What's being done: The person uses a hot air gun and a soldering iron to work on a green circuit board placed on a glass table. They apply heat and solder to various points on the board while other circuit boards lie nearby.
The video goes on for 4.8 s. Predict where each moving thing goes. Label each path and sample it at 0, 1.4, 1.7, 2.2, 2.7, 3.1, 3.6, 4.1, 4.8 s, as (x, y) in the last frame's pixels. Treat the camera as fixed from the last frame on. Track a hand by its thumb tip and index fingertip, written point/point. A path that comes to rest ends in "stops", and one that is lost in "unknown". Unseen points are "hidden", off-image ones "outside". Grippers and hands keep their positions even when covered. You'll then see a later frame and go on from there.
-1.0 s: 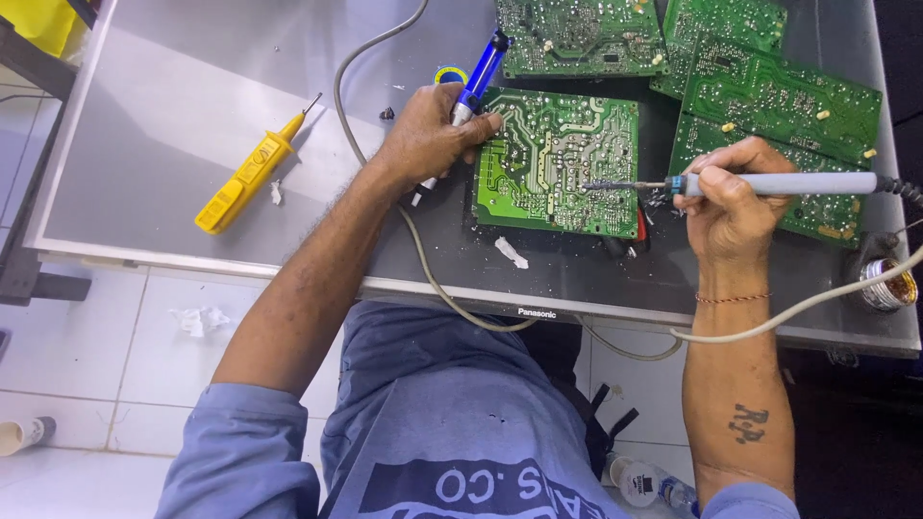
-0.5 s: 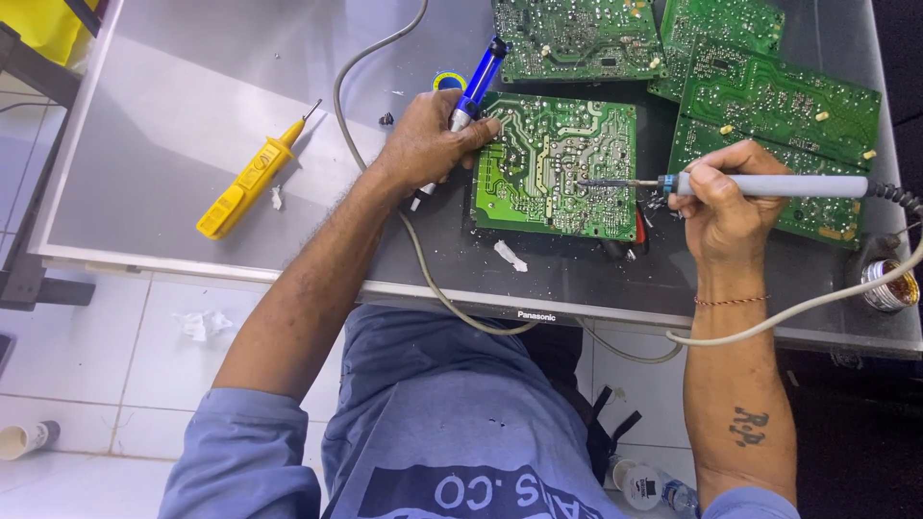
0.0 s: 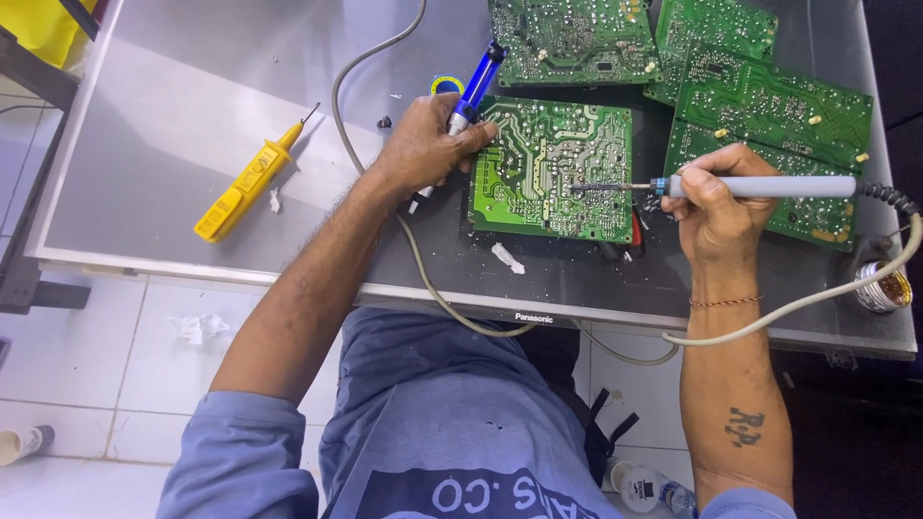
grey soldering iron: (731, 186) (686, 280) (684, 278) (681, 282) (676, 284) (677, 284) (677, 284) (679, 282) (686, 278)
right hand: (691, 175)/(692, 177) (657, 247)/(662, 252) (654, 248)/(661, 248) (653, 248)/(658, 251) (644, 249)/(653, 250) (647, 249)/(655, 249) (646, 249)/(654, 247) (648, 248)/(655, 245) (654, 248)/(660, 245)

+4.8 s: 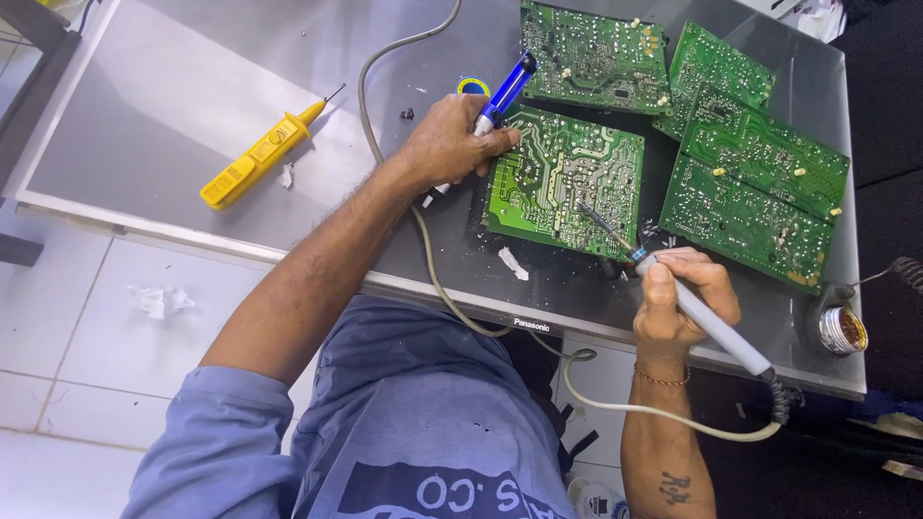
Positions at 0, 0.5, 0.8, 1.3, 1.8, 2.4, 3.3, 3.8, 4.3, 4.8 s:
grey soldering iron: (685, 300) (683, 297) (682, 298) (684, 298) (683, 296) (685, 298) (685, 294) (743, 228) (726, 211) (715, 216)
right hand: (659, 268)/(662, 266) (659, 264)/(662, 266) (657, 265)/(661, 266) (659, 265)/(663, 268) (659, 264)/(662, 268) (664, 266)/(668, 270) (663, 261)/(666, 269) (716, 202)/(715, 211) (691, 195)/(690, 200) (682, 203)/(682, 205)

